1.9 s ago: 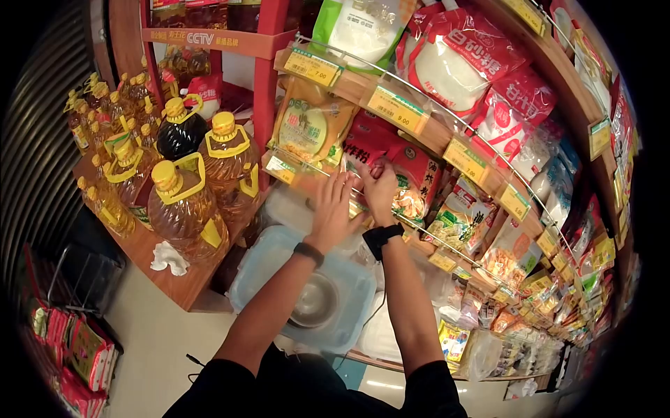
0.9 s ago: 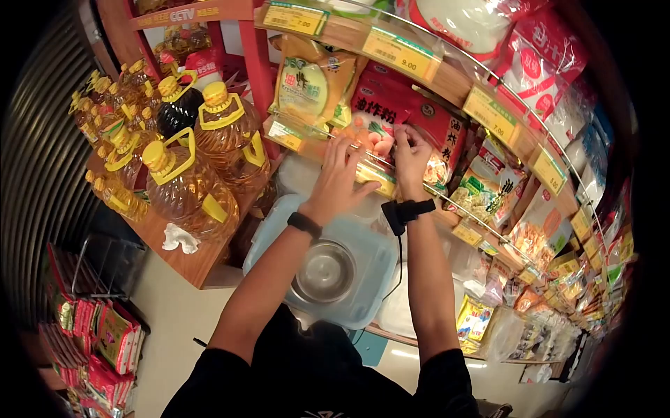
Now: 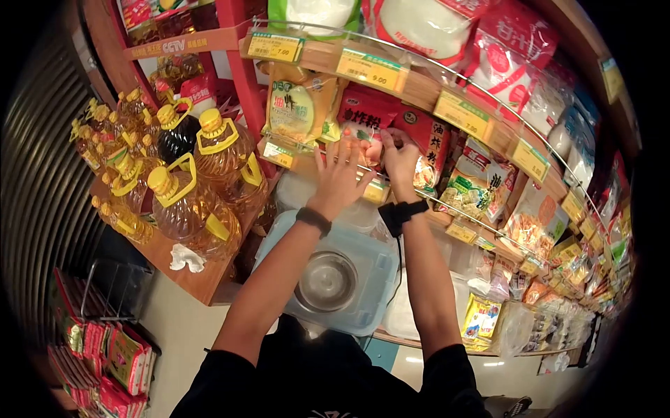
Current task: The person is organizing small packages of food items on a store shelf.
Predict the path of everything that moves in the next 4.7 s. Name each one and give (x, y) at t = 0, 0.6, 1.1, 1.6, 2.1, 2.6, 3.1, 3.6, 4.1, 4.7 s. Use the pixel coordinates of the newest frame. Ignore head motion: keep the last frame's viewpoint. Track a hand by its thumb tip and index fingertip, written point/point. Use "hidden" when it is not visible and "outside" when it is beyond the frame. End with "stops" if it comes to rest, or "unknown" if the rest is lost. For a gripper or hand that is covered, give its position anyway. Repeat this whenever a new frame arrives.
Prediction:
red and gold frying powder packet: (426, 148) (418, 147) (417, 149) (415, 151) (412, 152) (411, 165) (396, 301) (384, 334) (378, 317) (370, 308)
left hand: (372, 173)/(355, 141) (414, 174)/(387, 141) (413, 178)/(389, 140) (408, 177)/(390, 154) (393, 173)/(394, 148) (395, 183)/(391, 178) (392, 318)/(393, 304) (374, 348)/(376, 337) (362, 332)/(360, 322) (338, 336)/(334, 331)
right hand: (386, 132)/(386, 133) (415, 177)/(443, 161) (414, 173)/(448, 159) (415, 169)/(435, 166) (424, 161)/(431, 154) (435, 187)/(438, 174) (414, 327)/(419, 311) (385, 353)/(391, 340) (377, 340)/(385, 325) (370, 332)/(381, 326)

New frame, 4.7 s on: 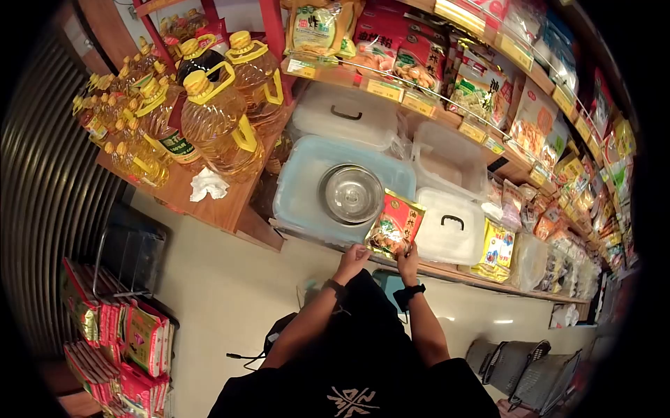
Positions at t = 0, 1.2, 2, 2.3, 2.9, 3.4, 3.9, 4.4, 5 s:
red and gold frying powder packet: (395, 226) (401, 209) (402, 213) (402, 213) (402, 213) (402, 213) (402, 213) (402, 213) hidden
red and gold frying powder packet: (421, 61) (421, 61) (420, 62) (414, 63) (419, 58) (429, 55) (436, 61) (450, 109) (406, 203)
left hand: (369, 251)/(364, 248) (343, 205)/(351, 213) (365, 192)/(369, 196) (366, 194)/(369, 198) (404, 104)/(403, 103) (413, 64)/(406, 66) (420, 60)/(412, 61) (440, 124)/(436, 118) (398, 218)/(389, 191)
right hand: (399, 248)/(408, 242) (425, 217)/(439, 206) (419, 80)/(435, 76) (420, 77)/(441, 69) (428, 53)/(437, 47) (444, 61)/(444, 51) (458, 60)/(460, 51) (469, 135)/(476, 116) (412, 221)/(424, 203)

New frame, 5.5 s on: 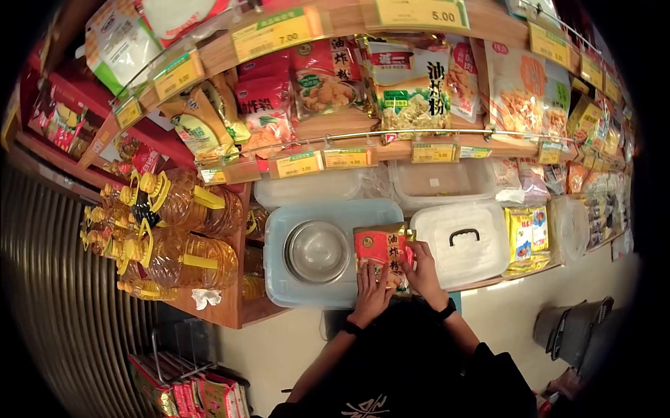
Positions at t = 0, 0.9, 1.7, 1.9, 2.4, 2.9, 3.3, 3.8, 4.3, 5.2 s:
red and gold frying powder packet: (328, 78) (324, 81) (318, 83) (316, 88) (363, 139) (418, 259) (384, 262) (377, 255) (378, 255) (366, 267)
left hand: (392, 288)/(386, 263) (386, 284)/(381, 263) (308, 132)/(294, 116) (303, 119)/(291, 111) (345, 185)/(343, 163) (403, 284)/(396, 274) (373, 287)/(360, 273) (394, 290)/(386, 268) (397, 292)/(391, 271) (307, 153)/(285, 133)
right hand: (404, 260)/(407, 242) (314, 116)/(355, 81) (330, 100)/(349, 85) (328, 96)/(336, 80) (393, 200)/(404, 149) (422, 292)/(424, 276) (400, 281)/(407, 263) (410, 269)/(417, 251) (316, 121)/(317, 101) (322, 78)/(326, 76)

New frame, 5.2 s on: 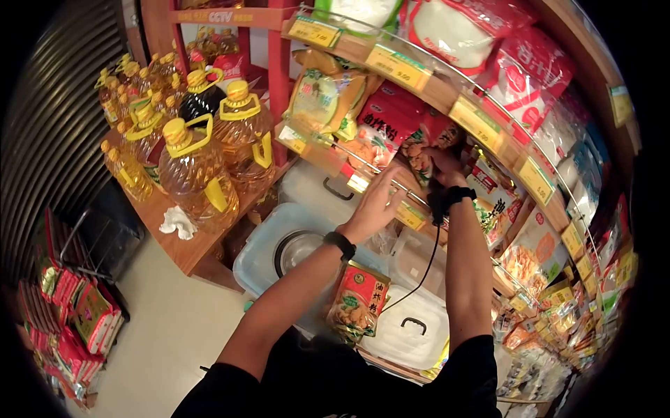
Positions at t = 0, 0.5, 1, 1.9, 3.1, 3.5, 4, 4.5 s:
red and gold frying powder packet: (358, 301) (358, 301) (358, 301) (377, 278) (363, 300) stops
red and gold frying powder packet: (429, 146) (446, 171) (378, 306) (369, 309) (394, 322) (401, 322) stops
left hand: (401, 193)/(397, 168) (425, 173)/(415, 168) (362, 310)/(359, 300) (354, 310)/(354, 293) (374, 327)/(374, 303) (394, 289)/(387, 257) (427, 174)/(424, 166) (418, 165)/(412, 157)
right hand: (426, 147)/(426, 147) (451, 180)/(447, 172) (376, 323)/(388, 305) (375, 322)/(382, 314) (407, 324)/(406, 324) (406, 309)/(411, 301) (435, 151)/(432, 148) (417, 139)/(423, 144)

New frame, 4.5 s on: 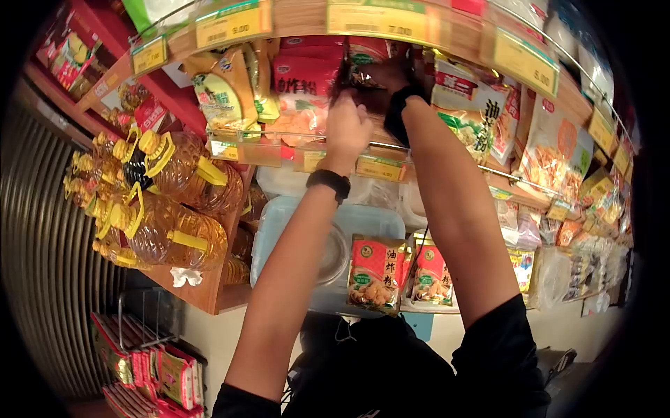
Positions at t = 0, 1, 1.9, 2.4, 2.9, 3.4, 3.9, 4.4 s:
red and gold frying powder packet: (372, 63) (395, 97) (402, 289) (417, 300) (435, 272) stops
left hand: (363, 105)/(352, 98) (352, 114)/(325, 91) (384, 302)/(386, 304) (410, 310)/(408, 316) (427, 309)/(417, 291) (425, 285)/(432, 267) (383, 147)/(372, 125) (376, 150)/(367, 124)
right hand: (362, 70)/(373, 72) (391, 78)/(391, 75) (409, 314)/(420, 291) (427, 317)/(427, 309) (438, 292)/(454, 279) (453, 293)/(460, 272) (360, 67)/(363, 64) (364, 43)/(402, 35)

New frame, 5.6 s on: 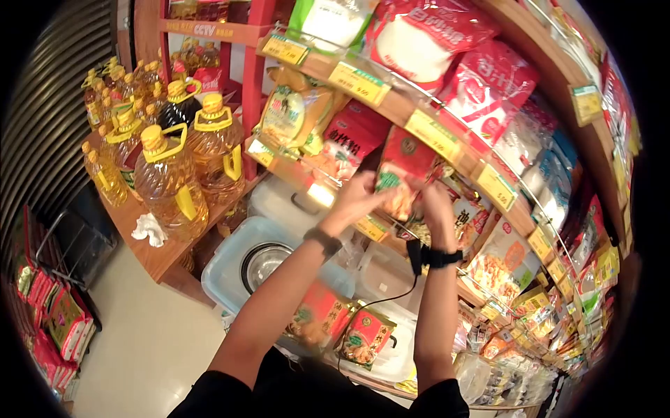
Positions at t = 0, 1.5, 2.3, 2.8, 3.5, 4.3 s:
red and gold frying powder packet: (403, 172) (373, 333) (369, 333) (365, 336) stops
left hand: (399, 195)/(386, 185) (365, 350)/(356, 334) (349, 352)/(347, 347) (311, 333)/(306, 335) (131, 242)/(129, 251) (132, 240)/(129, 249)
right hand: (411, 181)/(408, 181) (375, 347)/(384, 345) (380, 347)/(383, 345) (390, 368)/(397, 366) (161, 280)/(159, 271) (139, 230)/(136, 223)

